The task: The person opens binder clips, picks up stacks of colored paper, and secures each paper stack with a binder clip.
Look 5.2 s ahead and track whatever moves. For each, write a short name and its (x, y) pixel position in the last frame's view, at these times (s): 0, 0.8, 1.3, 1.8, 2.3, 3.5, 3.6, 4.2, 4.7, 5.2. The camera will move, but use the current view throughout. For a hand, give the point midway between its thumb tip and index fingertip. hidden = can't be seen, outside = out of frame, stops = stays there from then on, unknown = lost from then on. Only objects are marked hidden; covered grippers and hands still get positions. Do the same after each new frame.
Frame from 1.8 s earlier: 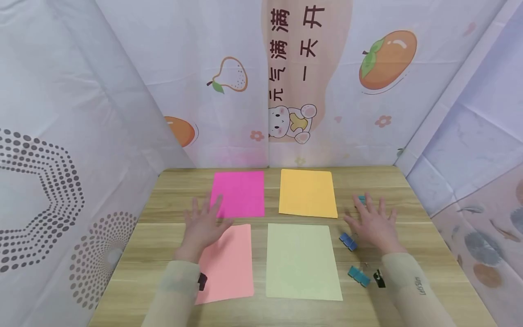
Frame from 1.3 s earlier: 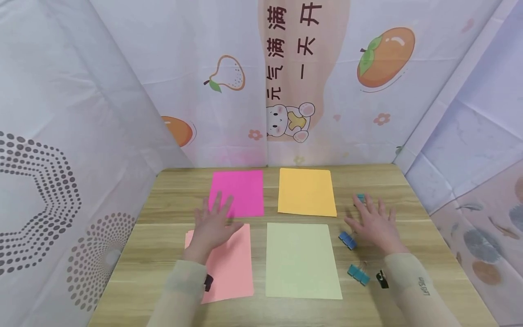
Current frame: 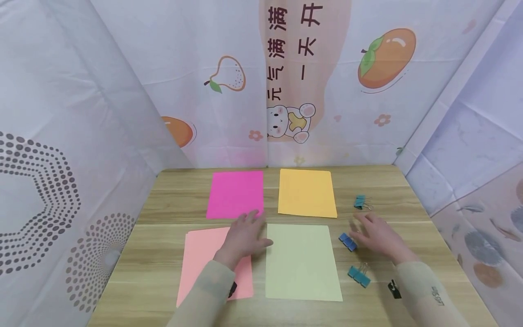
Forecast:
left hand: (267, 229) (280, 240) (278, 246) stops
right hand: (351, 226) (352, 240) (351, 241) (351, 241) (351, 240) (350, 242) (350, 242) (350, 240) stops

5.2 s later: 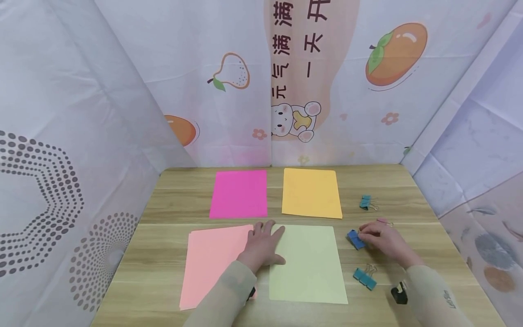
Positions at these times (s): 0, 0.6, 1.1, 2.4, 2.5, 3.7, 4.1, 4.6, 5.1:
blue binder clip: (355, 240) (357, 240) (357, 242) (362, 241) (361, 241) (367, 242) (362, 238) (361, 228) (360, 226)
right hand: (359, 239) (362, 242) (365, 244) (363, 243) (363, 243) (373, 243) (368, 242) (366, 233) (367, 230)

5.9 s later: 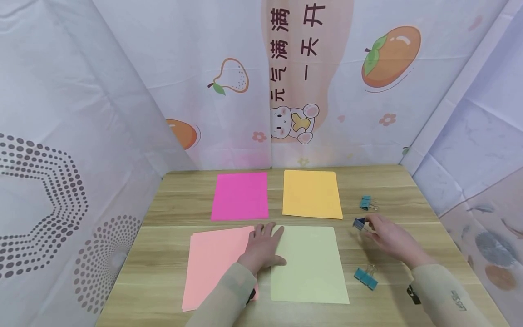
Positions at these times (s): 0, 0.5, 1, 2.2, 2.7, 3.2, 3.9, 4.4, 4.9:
blue binder clip: (359, 223) (359, 222) (358, 224) (355, 228) (355, 229) (353, 230) (346, 227) (345, 228) (343, 230)
pale yellow-green paper stack: (307, 263) (307, 263) (307, 263) (309, 261) (308, 260) (307, 260) (302, 253) (300, 247) (300, 247)
left hand: (283, 247) (282, 247) (281, 246) (282, 248) (276, 246) (277, 251) (274, 243) (272, 235) (273, 234)
right hand: (365, 230) (365, 229) (364, 232) (364, 235) (364, 236) (361, 238) (354, 235) stops

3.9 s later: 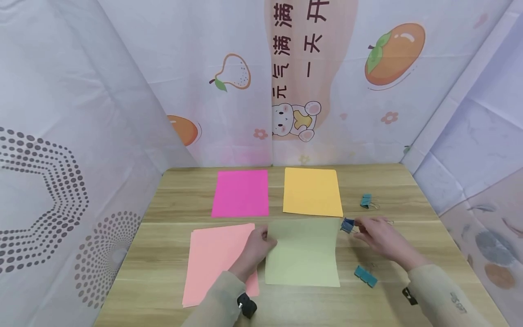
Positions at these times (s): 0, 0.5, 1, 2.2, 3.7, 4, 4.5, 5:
blue binder clip: (347, 225) (346, 226) (344, 229) (343, 230) (338, 230) (337, 231) (334, 232) (334, 236)
left hand: (275, 241) (272, 232) (273, 231) (271, 232) (269, 232) (270, 232) stops
right hand: (355, 234) (355, 234) (353, 236) (351, 237) (347, 236) (345, 237) (341, 239) (340, 243)

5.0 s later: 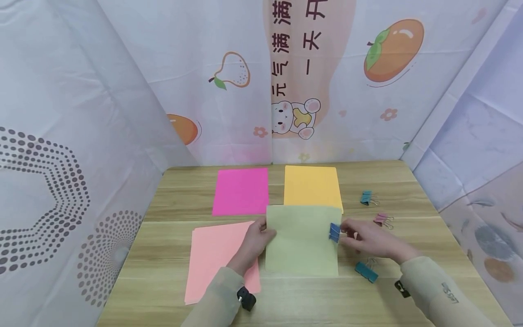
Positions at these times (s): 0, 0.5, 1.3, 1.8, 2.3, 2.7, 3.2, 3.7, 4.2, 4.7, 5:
blue binder clip: (334, 233) (336, 234) (335, 243) (336, 242) (339, 238) stops
pale yellow-green paper stack: (302, 240) (306, 241) (308, 254) (309, 253) (313, 251) stops
left hand: (274, 227) (276, 233) (279, 241) (277, 236) (276, 233) (276, 232) (264, 228) (244, 225) (226, 232) (220, 234) (220, 235)
right hand: (340, 239) (341, 241) (338, 248) (339, 245) (343, 241) (346, 240) (350, 233) (357, 231) (361, 226) stops

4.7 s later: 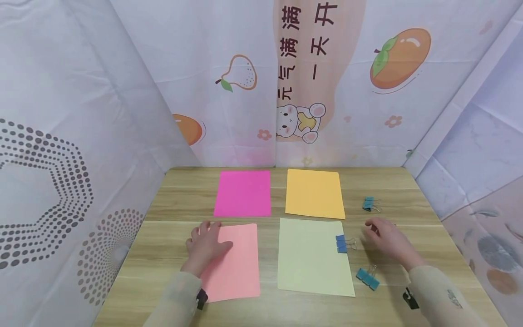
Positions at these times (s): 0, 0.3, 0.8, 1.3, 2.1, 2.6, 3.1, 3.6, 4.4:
pink binder clip: hidden hidden hidden hidden (377, 220) (381, 218) (384, 223) (387, 224) (389, 226)
right hand: (366, 231) (367, 232) (368, 232) (368, 231) (374, 228) (378, 223) (385, 220) (392, 223) (403, 227)

